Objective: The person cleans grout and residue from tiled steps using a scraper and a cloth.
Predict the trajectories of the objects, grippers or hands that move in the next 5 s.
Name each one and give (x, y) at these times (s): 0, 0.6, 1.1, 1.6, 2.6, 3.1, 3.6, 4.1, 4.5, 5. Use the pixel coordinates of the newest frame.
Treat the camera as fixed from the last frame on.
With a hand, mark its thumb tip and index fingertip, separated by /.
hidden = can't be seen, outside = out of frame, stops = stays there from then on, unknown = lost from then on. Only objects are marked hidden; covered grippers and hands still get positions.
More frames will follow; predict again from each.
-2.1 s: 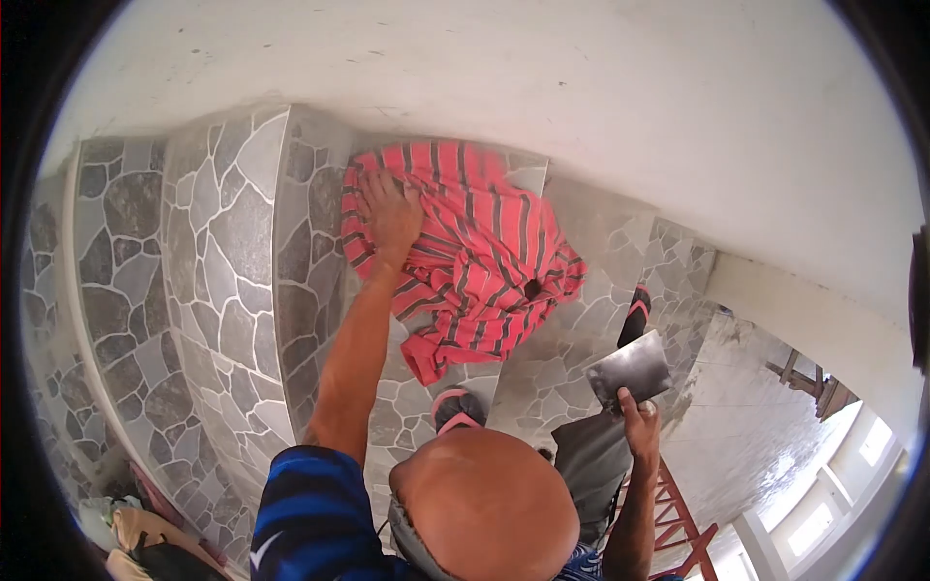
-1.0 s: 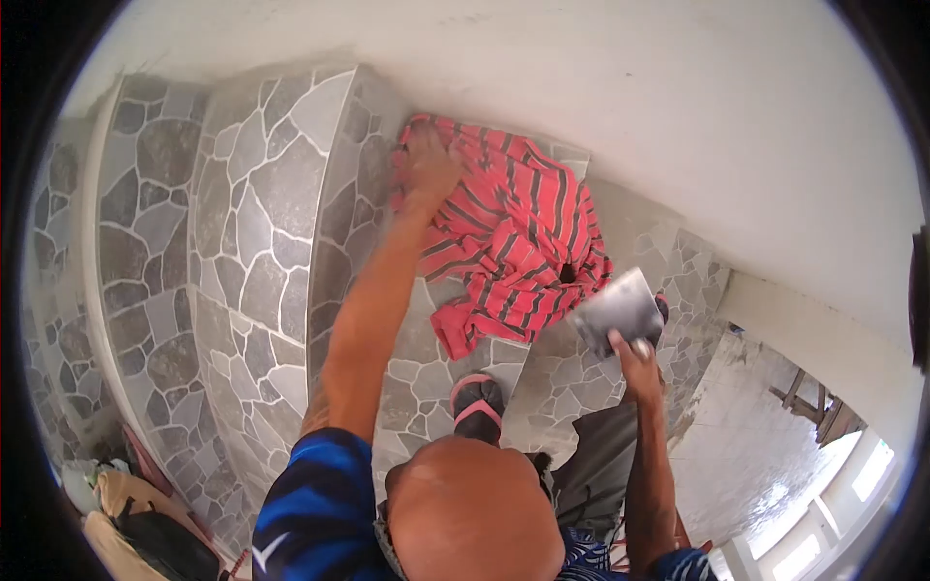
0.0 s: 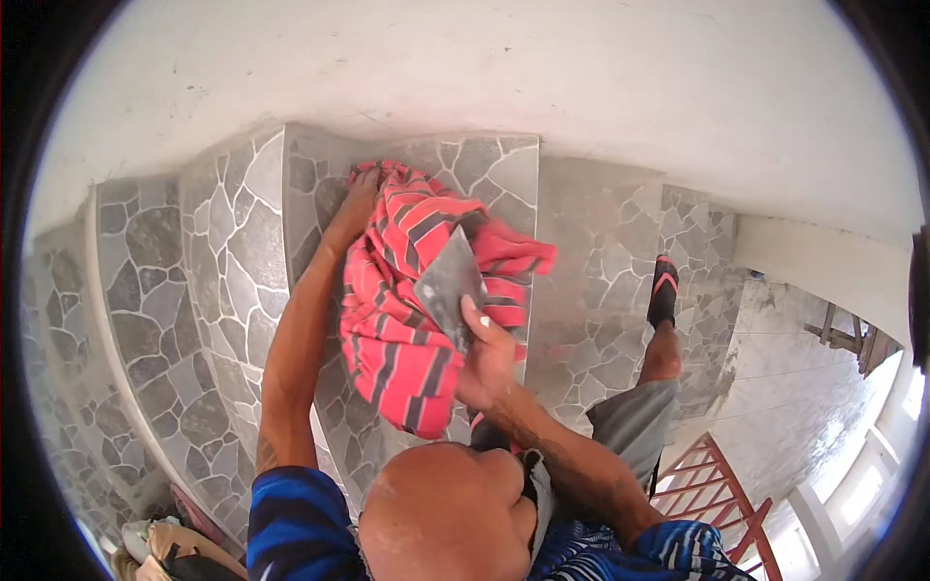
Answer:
red striped cloth: (414, 283) (463, 252) (430, 248) (422, 316) (415, 319) (417, 270) (417, 278) stops
flat metal scraper: (450, 286) (622, 316) (602, 333) (628, 343) (625, 322) (621, 330) (630, 340) (623, 329) (645, 327) (644, 331)
left hand: (394, 204)/(389, 173) (555, 202)/(548, 174) (417, 162)/(395, 151) (411, 254)/(382, 226) (405, 280)/(377, 250) (410, 164)/(386, 155) (415, 192)/(393, 162) (358, 201)/(344, 168) (368, 203)/(364, 173) (359, 202)/(363, 164)
right hand: (469, 300)/(441, 285) (632, 334)/(618, 318) (610, 349)/(597, 340) (632, 357)/(636, 338) (630, 336)/(636, 315) (628, 339)/(613, 341) (636, 353)/(643, 332) (631, 340)/(617, 349) (658, 340)/(657, 324) (658, 345)/(639, 339)

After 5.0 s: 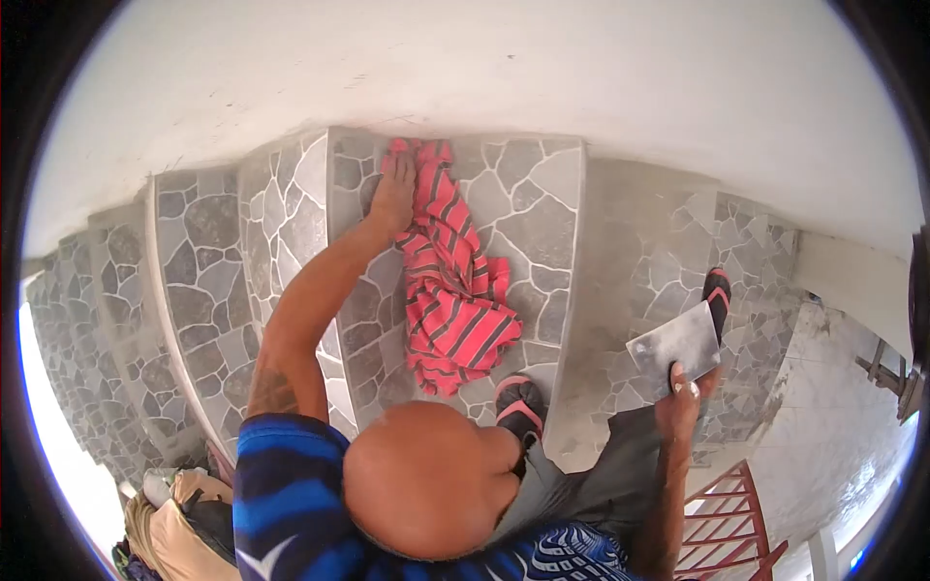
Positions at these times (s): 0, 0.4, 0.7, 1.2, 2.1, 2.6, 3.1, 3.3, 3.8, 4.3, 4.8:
red striped cloth: (450, 273) (433, 264) (447, 268) (421, 331) (426, 290) (361, 268) (380, 267) (406, 269) (415, 270) (383, 242) (396, 248)
flat metal scraper: (674, 349) (678, 340) (676, 343) (411, 253) (283, 215) stops
left hand: (406, 198)/(410, 162) (368, 192)/(361, 151) (387, 215)/(392, 179) (401, 273)/(408, 252) (273, 223)/(279, 227) (275, 220)/(277, 236) stops
right hand: (686, 365)/(669, 356) (686, 357)/(667, 356) (675, 355)/(662, 373) (418, 297)/(430, 295) (407, 154)/(413, 156) (333, 153)/(338, 138) (352, 150)/(356, 138) (376, 146)/(380, 143) (385, 149)/(391, 149) (337, 150)/(346, 141) (341, 161)/(337, 148)

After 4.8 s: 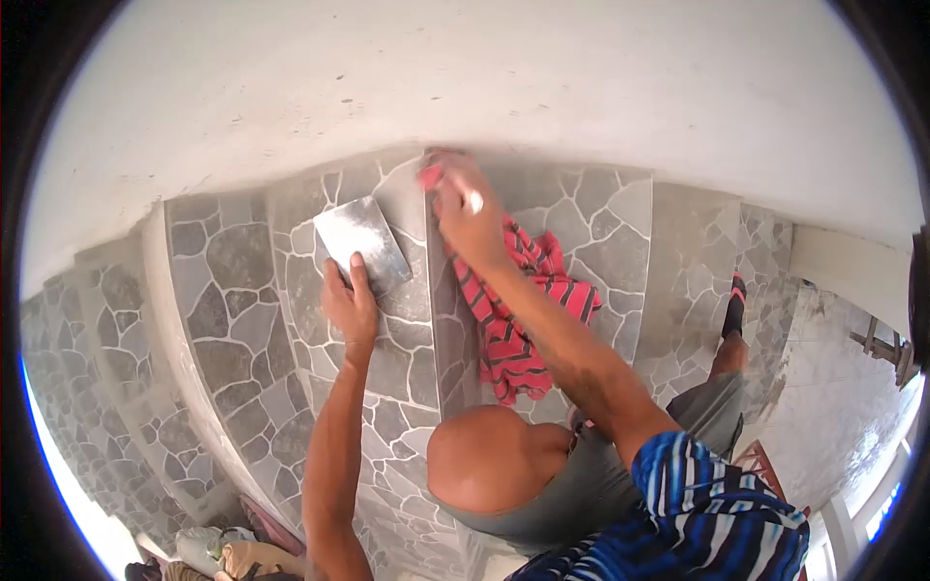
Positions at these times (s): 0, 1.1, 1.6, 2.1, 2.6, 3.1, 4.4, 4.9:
red striped cloth: (523, 290) (534, 298) (520, 301) (537, 311) (552, 315) (621, 290) (581, 257) (569, 292)
right hand: (442, 189)/(435, 172) (426, 199)/(419, 183) (478, 191)/(478, 168) (506, 220)/(489, 199) (511, 219)/(516, 189) (690, 229)/(693, 223) (478, 221)/(475, 196) (478, 213)/(473, 195)

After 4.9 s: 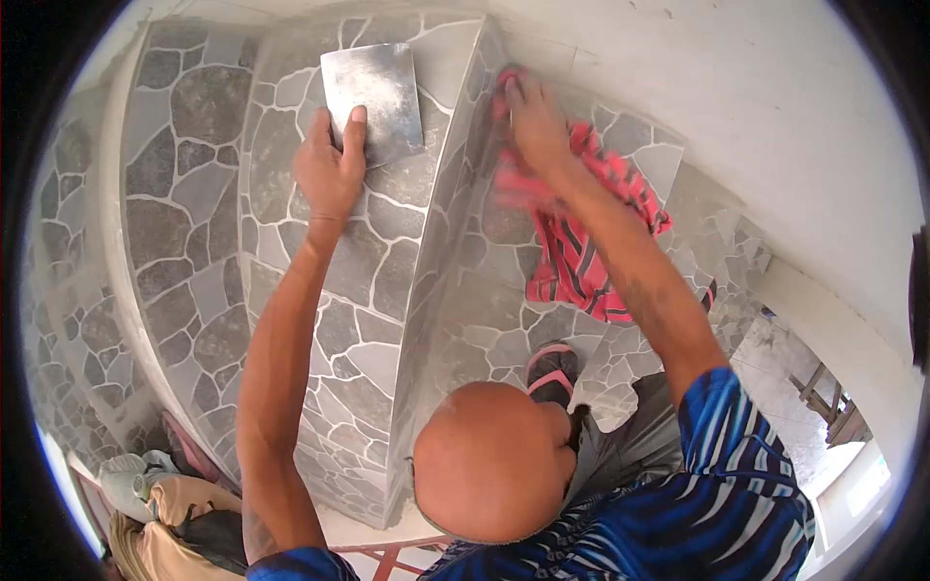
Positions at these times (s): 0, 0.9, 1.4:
red striped cloth: (581, 225) (591, 241) (601, 201)
right hand: (504, 112)/(505, 93) (475, 221)/(481, 184) (506, 107)/(506, 83)

